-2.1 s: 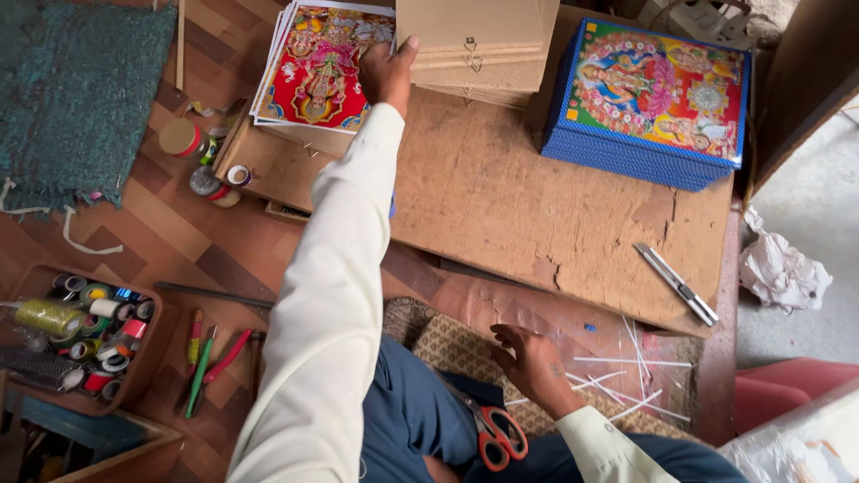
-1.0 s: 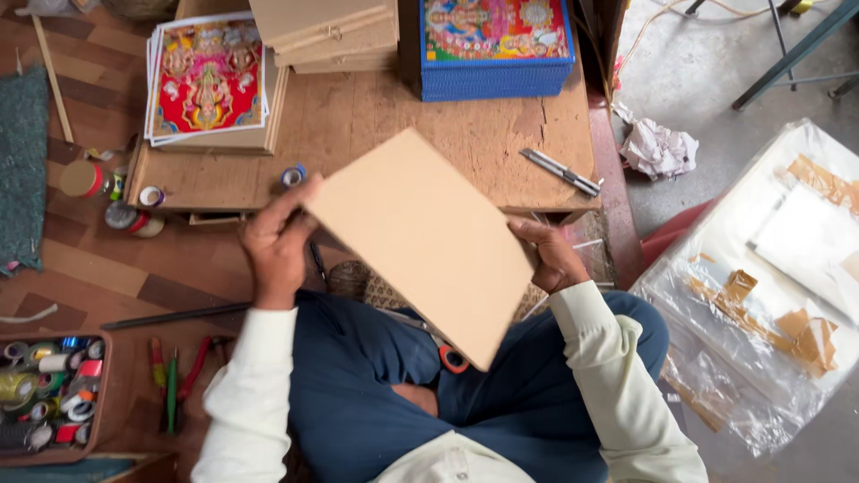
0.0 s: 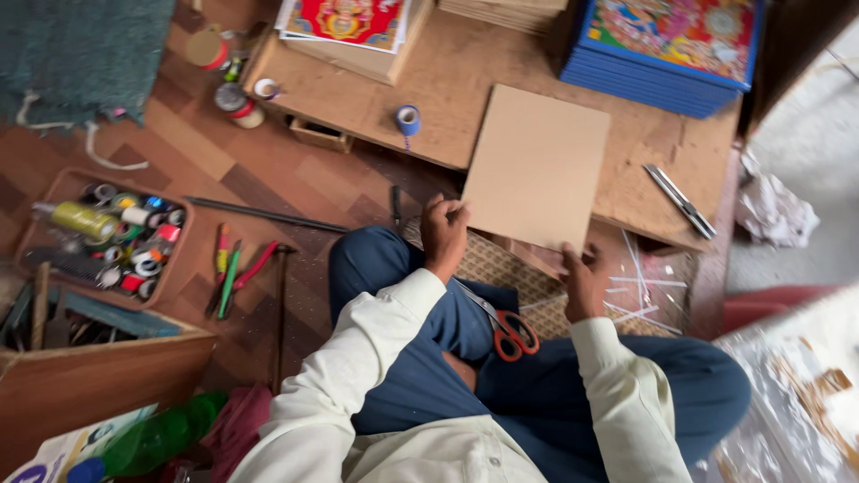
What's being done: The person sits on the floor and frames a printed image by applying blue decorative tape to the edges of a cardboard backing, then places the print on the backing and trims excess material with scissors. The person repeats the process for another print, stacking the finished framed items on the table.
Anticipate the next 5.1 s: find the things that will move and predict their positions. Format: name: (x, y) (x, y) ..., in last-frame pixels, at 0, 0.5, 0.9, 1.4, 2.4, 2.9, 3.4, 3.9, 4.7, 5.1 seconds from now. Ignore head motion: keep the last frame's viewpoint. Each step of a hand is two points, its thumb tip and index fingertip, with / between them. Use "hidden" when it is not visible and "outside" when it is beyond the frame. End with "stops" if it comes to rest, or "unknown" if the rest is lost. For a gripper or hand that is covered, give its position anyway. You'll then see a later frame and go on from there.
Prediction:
red deity print with white border: (346, 11) (346, 11) (350, 6) outside (574, 149) (524, 189) (531, 186) (534, 182) (554, 224) (532, 211)
left hand: (469, 206)/(457, 203) (355, 82)/(349, 22) (361, 68)/(367, 57) outside (520, 246)/(523, 237) (511, 254)/(512, 254) (522, 253)/(521, 250) (529, 249)/(530, 248) (507, 262)/(511, 259) (472, 164)/(481, 139)
right hand: (568, 244)/(581, 239) (600, 238)/(613, 234) (601, 237)/(618, 231) (589, 227)/(593, 222) (543, 236)/(539, 208) (512, 338)/(517, 316) (510, 345)/(509, 316) (513, 346)/(511, 315) (656, 299)/(626, 292) (607, 258)/(596, 268)

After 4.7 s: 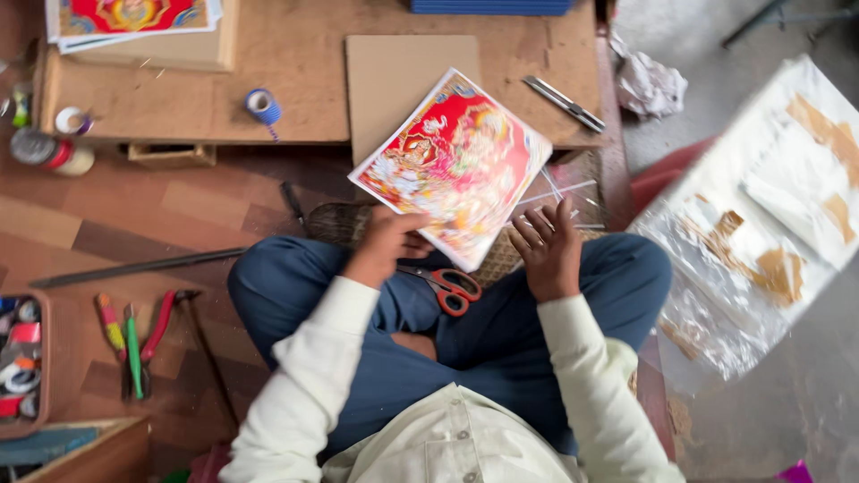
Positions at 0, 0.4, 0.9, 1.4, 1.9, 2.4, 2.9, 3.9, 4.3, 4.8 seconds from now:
red deity print with white border: (451, 168) (417, 160) (442, 147) (430, 134) (418, 142) (387, 128) (394, 126) (397, 139) (397, 139) (419, 142)
orange-handled scissors: (443, 283) (443, 283) (443, 283) (443, 283) (449, 296) (457, 313) (472, 266) (467, 263) (466, 264) (478, 252)
left hand: (423, 220)/(426, 216) (352, 131)/(353, 101) (452, 237)/(462, 255) (415, 182)/(432, 188) (447, 187)/(456, 192) (376, 200)/(379, 200) (438, 198)/(439, 195) (443, 205)/(445, 201) (443, 206)/(444, 201) (457, 215)/(459, 210)
right hand: (568, 206)/(542, 208) (513, 183)/(507, 196) (494, 167)/(489, 171) (479, 187)/(481, 188) (419, 263)/(417, 252) (468, 308)/(456, 332) (469, 274)/(454, 274) (454, 274)/(453, 263) (451, 277)/(453, 264) (469, 255)/(463, 255)

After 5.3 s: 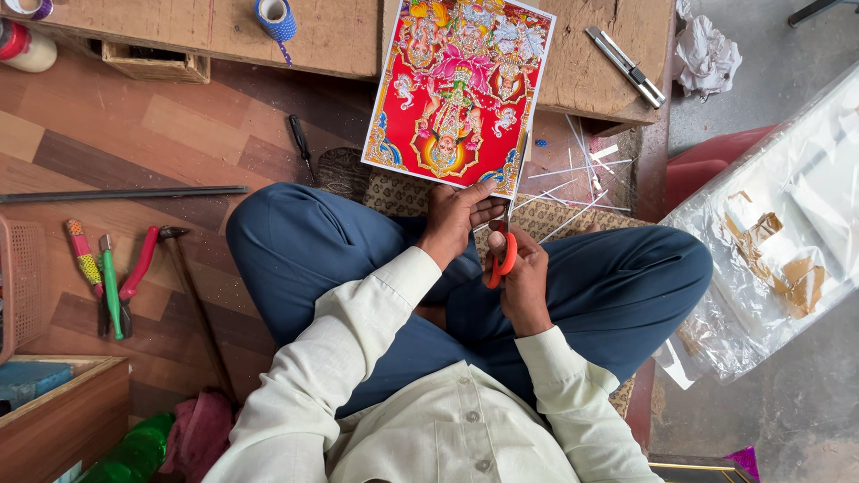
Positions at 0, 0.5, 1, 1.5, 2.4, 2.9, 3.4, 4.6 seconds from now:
red deity print with white border: (459, 91) (469, 95) (472, 95) (473, 97) (479, 107) (480, 115) (457, 91) (465, 37)
orange-handled scissors: (507, 225) (519, 215) (524, 207) (531, 197) (550, 154) (563, 139) (563, 189) (528, 205)
left hand: (489, 183)/(491, 176) (496, 193)/(493, 175) (499, 198)/(494, 179) (501, 203)/(494, 189) (503, 212)/(499, 196) (503, 217)/(500, 199) (463, 186)/(459, 177) outside
right hand: (494, 233)/(488, 227) (511, 213)/(501, 227) (517, 209)/(504, 220) (520, 201)/(513, 217) (547, 159)/(534, 176) (562, 141)/(550, 163) (563, 166)/(560, 180) (511, 134)/(510, 128)

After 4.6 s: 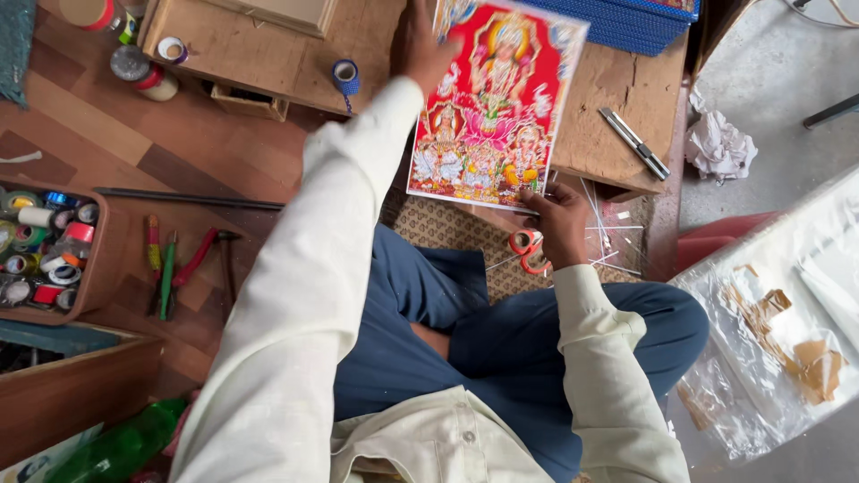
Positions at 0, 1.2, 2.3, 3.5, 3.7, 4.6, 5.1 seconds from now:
left hand: (462, 49)/outside (424, 186)/(426, 160) (430, 195)/(429, 168) (428, 183)/(429, 173) (436, 193)/(428, 165) (677, 416)/(710, 396) (698, 361)/(699, 363)
right hand: (528, 189)/(528, 185) (516, 213)/(533, 185) (521, 210)/(526, 191) (536, 196)/(544, 179) (533, 195)/(556, 169) (703, 438)/(685, 428) (646, 404)/(670, 391)

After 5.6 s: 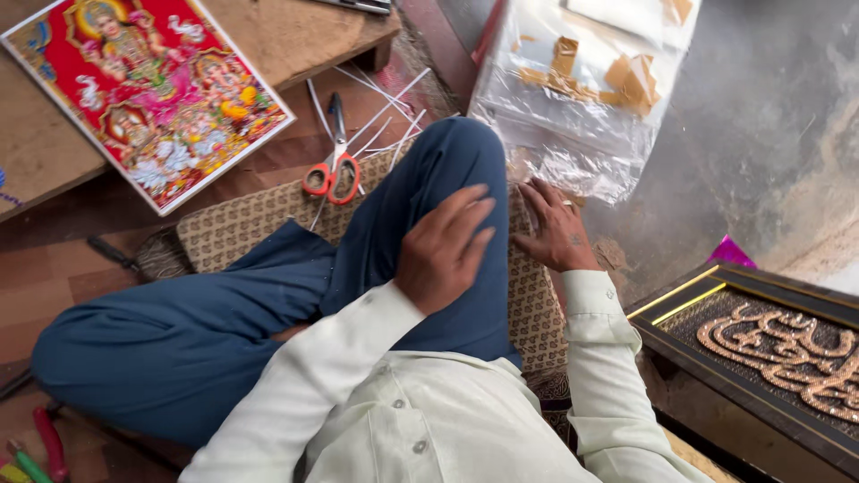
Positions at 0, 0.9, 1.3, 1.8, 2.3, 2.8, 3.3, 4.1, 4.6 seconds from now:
red deity print with white border: (148, 83) (148, 83) (148, 83) (148, 83) (161, 75) (164, 76) (159, 78) (152, 89) (152, 89)
clear plastic sheet: hidden hidden (170, 84) (180, 77) (187, 77) (188, 75) (181, 79) (167, 95) (162, 92)
left hand: (483, 230)/(485, 202) (187, 145)/(250, 117) (154, 117)/(107, 84) (163, 134)/(80, 113) (205, 191)/(165, 164) (198, 188)/(180, 175) (196, 189)/(170, 175) (176, 197)/(146, 180) (175, 156)/(119, 124)

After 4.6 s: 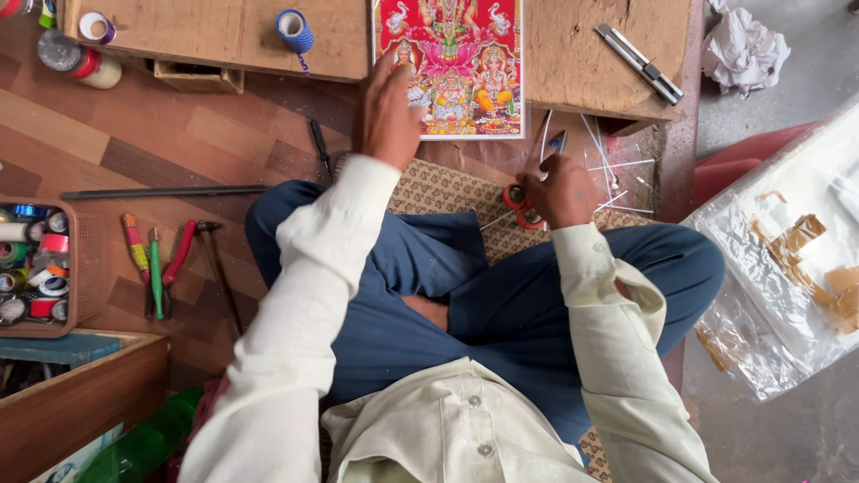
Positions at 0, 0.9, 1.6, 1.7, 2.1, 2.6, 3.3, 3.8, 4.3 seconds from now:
orange-handled scissors: (534, 195) (542, 182) (529, 206) (529, 203) (529, 195) (527, 197) (528, 180) (530, 180) (526, 160)
left hand: (422, 111)/(407, 65) (463, 76)/(476, 31) (482, 107)/(475, 23) (481, 107)/(475, 23) (483, 106)/(474, 24) (480, 108)/(473, 24) (481, 106)/(473, 21) (481, 95)/(475, 21) (486, 77)/(479, 20)
right hand: (525, 176)/(548, 167) (535, 178)/(548, 177) (532, 213)/(518, 216) (531, 211)/(518, 211) (528, 204)/(518, 203) (520, 208)/(518, 202) (522, 188)/(517, 189) (521, 190)/(520, 187) (526, 167)/(517, 175)

